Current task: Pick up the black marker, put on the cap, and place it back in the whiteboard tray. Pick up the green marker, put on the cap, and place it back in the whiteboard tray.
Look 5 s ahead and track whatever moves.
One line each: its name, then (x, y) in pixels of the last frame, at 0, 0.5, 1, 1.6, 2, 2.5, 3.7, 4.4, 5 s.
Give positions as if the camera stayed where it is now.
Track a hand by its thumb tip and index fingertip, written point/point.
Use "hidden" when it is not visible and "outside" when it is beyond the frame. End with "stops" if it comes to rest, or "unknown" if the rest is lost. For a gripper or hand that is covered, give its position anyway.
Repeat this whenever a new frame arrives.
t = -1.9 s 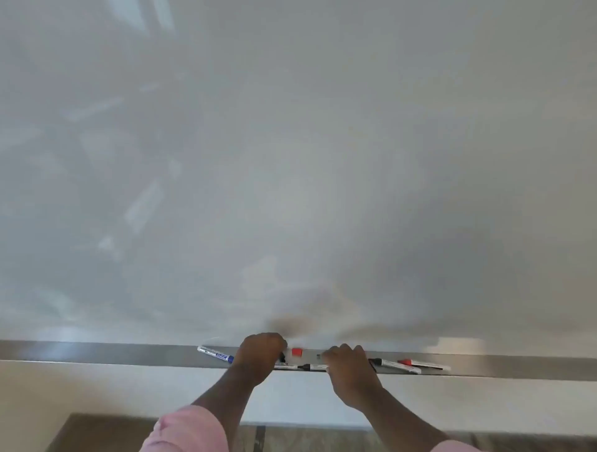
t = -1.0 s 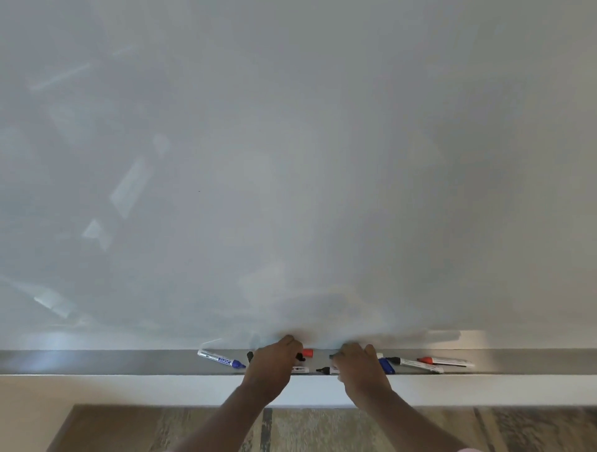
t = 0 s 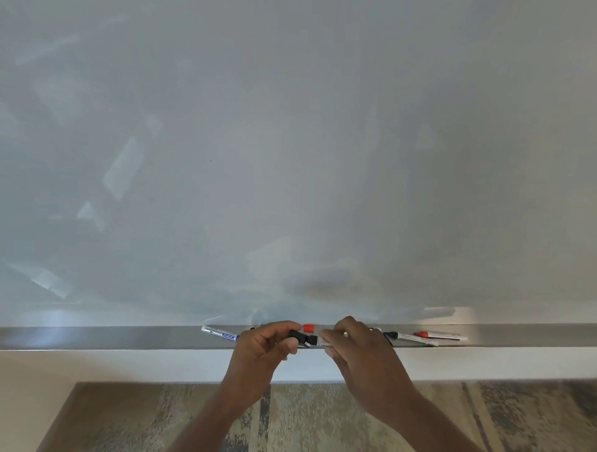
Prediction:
black marker: (331, 342) (315, 357) (339, 336) stops
green marker: (370, 330) (370, 330) (370, 330) (370, 330) (370, 330) (349, 330) (334, 315) (328, 327) (341, 320)
black marker cap: (298, 336) (297, 358) (324, 337) (326, 344) stops
green marker cap: hidden (267, 328) (267, 328) (267, 328) (267, 328) (267, 328) (285, 314) (306, 325) (325, 321)
left hand: (295, 342)/(301, 328) (289, 362)/(290, 350) (310, 347)/(316, 337) (302, 358)/(299, 343) (297, 355)/(295, 341) (258, 340)/(265, 333) (282, 318)/(288, 307) (299, 326)/(300, 316) (294, 328)/(299, 318)
right hand: (329, 356)/(321, 339) (320, 364)/(312, 357) (347, 339)/(343, 339) (347, 347)/(343, 346) (350, 353)/(345, 345) (367, 345)/(361, 340) (340, 326)/(337, 315) (337, 347)/(331, 328) (352, 329)/(342, 320)

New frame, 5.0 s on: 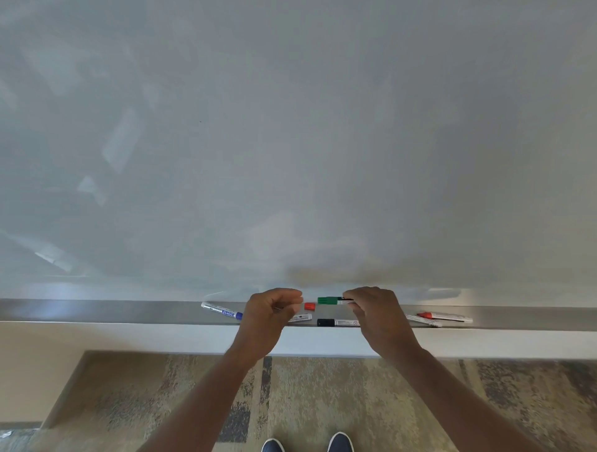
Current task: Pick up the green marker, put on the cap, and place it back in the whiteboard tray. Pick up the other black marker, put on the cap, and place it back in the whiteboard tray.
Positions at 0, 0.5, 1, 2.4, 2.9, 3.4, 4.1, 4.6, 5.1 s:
green marker: (344, 300) (345, 313) (343, 314) (353, 314) stops
black marker with blue label: (297, 318) (297, 318) (297, 318) (277, 318) (277, 304) (270, 312) (277, 316) (282, 308) (287, 320)
green marker cap: (327, 300) (329, 313) stops
black marker cap: (253, 309) (253, 309) (253, 309) (255, 319) (249, 303) (249, 295) (262, 306) (267, 306) (274, 321)
left hand: (295, 306)/(300, 296) (270, 326)/(274, 318) (274, 334)/(277, 326) (240, 329)/(250, 328) (246, 295)/(247, 293) (239, 294)/(252, 289) (245, 298)/(256, 292) (258, 304)/(259, 298) (216, 320)/(219, 311)
right hand: (355, 308)/(345, 300) (355, 316)/(347, 315) (369, 328)/(348, 318) (304, 331)/(290, 319) (294, 314)/(287, 306) (285, 321)/(277, 306) (285, 324)/(277, 310) (291, 310)/(282, 303) (320, 340)/(303, 337)

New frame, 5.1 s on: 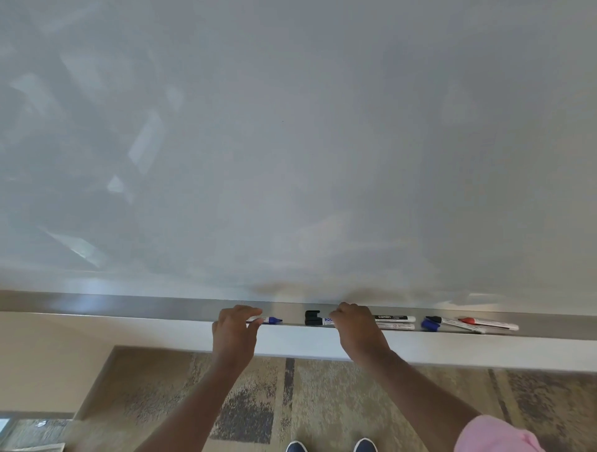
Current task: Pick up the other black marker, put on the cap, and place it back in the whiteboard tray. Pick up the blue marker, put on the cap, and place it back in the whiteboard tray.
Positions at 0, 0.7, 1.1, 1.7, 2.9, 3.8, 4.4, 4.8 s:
blue marker: (258, 321) (254, 315) (257, 318) (364, 314) (541, 327) (453, 326) (416, 332) (400, 344)
blue marker cap: (430, 325) (430, 325) (430, 325) (430, 325) (436, 329) (401, 318) (371, 325) (375, 341)
left hand: (257, 320)/(259, 311) (255, 326)/(259, 311) (246, 322)/(258, 317) (356, 323)/(362, 315) (436, 329)/(436, 323) (401, 322)/(414, 314) (372, 330)/(381, 321) (371, 345)/(381, 334)
right hand: (363, 343)/(346, 339) (350, 338)/(328, 325) (330, 353)/(316, 333) (347, 328)/(351, 307) (515, 341)/(508, 335) (450, 337)/(442, 326) (423, 348)/(417, 335) (412, 362)/(407, 344)

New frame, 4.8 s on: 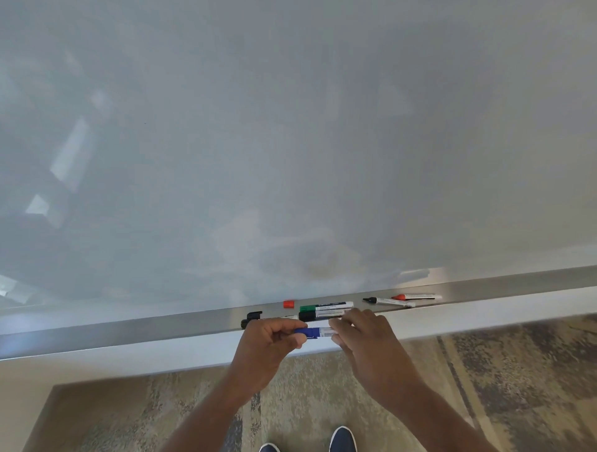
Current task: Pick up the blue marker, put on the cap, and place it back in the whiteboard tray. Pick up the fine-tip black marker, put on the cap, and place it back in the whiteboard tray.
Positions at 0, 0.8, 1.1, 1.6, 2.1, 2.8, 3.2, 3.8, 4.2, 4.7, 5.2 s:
blue marker: (324, 332) (276, 313) (273, 315) (270, 315) (276, 314) stops
fine-tip black marker: (389, 301) (389, 301) (389, 301) (389, 301) (389, 301) (385, 302) (382, 299) (371, 300) (348, 290) (309, 288) (300, 302)
blue marker cap: (307, 333) (258, 315) stops
black marker cap with clip: (254, 315) (254, 315) (254, 315) (254, 315) (254, 315) (255, 310) (255, 307) (253, 308) (258, 287) (275, 285) (281, 300)
left hand: (302, 337)/(308, 326) (244, 317)/(245, 315) (235, 325)/(239, 328) (240, 320)/(247, 316) (236, 318)/(240, 325) (249, 305)/(249, 315) (255, 307)/(255, 319) (255, 309)/(253, 309) (257, 287)/(253, 286) (266, 287)/(268, 282) (270, 302)/(266, 294)
right hand: (339, 347)/(332, 331) (298, 320)/(283, 313) (302, 321)/(283, 320) (289, 318)/(271, 311) (324, 321)/(314, 312) (387, 311)/(388, 305) (392, 311)/(388, 310) (375, 305)/(375, 304) (350, 293)/(346, 288) (314, 296)/(308, 282) (305, 317)/(301, 300)

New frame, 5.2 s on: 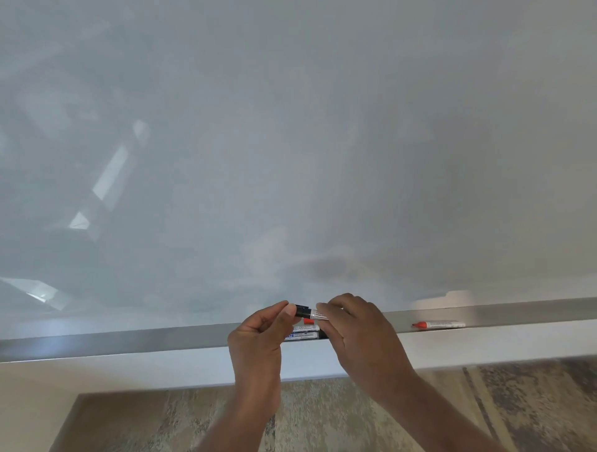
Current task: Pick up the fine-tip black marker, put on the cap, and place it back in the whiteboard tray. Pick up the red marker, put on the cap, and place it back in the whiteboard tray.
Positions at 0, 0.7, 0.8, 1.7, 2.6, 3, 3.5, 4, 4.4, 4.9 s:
fine-tip black marker: (320, 315) (357, 320) (371, 320) (422, 322) (427, 321) stops
red marker: (439, 324) (439, 324) (439, 324) (439, 324) (431, 323) (430, 323) (428, 317) (417, 312) (382, 316) (362, 316)
black marker cap with clip: (302, 311) (336, 320) (349, 321) (392, 330) (387, 330) stops
red marker cap: (308, 322) (308, 322) (308, 322) (308, 322) (308, 322) (309, 321) (311, 320) (307, 319) (328, 308) (329, 310)
left hand: (293, 312)/(289, 306) (327, 321)/(325, 314) (341, 321)/(342, 318) (396, 353)/(382, 326) (300, 321)/(294, 317) (303, 322)/(304, 339) (310, 319)/(311, 333) (313, 320)/(317, 331) (338, 308)/(332, 305) (326, 306)/(332, 303)
right hand: (325, 329)/(321, 312) (355, 332)/(349, 321) (372, 330)/(364, 323) (425, 341)/(410, 335) (454, 325)/(442, 315) (451, 328)/(442, 323) (450, 326)/(442, 317) (434, 317)/(429, 307) (400, 316)/(391, 307) (386, 323)/(373, 310)

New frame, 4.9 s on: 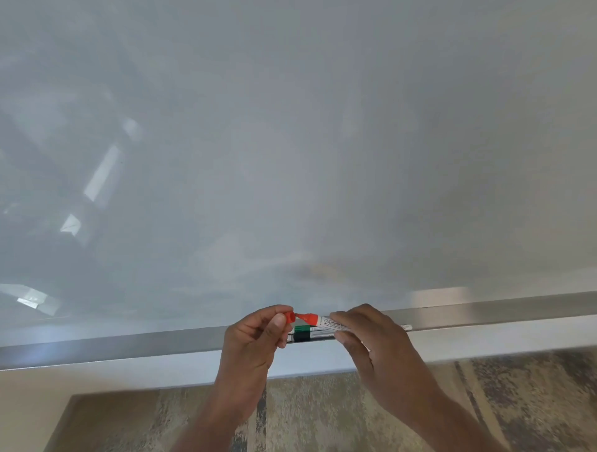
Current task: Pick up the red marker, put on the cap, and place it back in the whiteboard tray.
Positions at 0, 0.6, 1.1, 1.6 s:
red marker: (328, 322) (311, 339) (326, 340) (387, 305)
red marker cap: (290, 318) (288, 337) (308, 340) (367, 305)
left hand: (280, 316)/(291, 312) (283, 342)/(285, 330) (302, 342)/(305, 338) (285, 324)/(286, 314)
right hand: (342, 333)/(330, 319) (330, 355)/(321, 339) (341, 355)/(332, 342) (401, 311)/(390, 307)

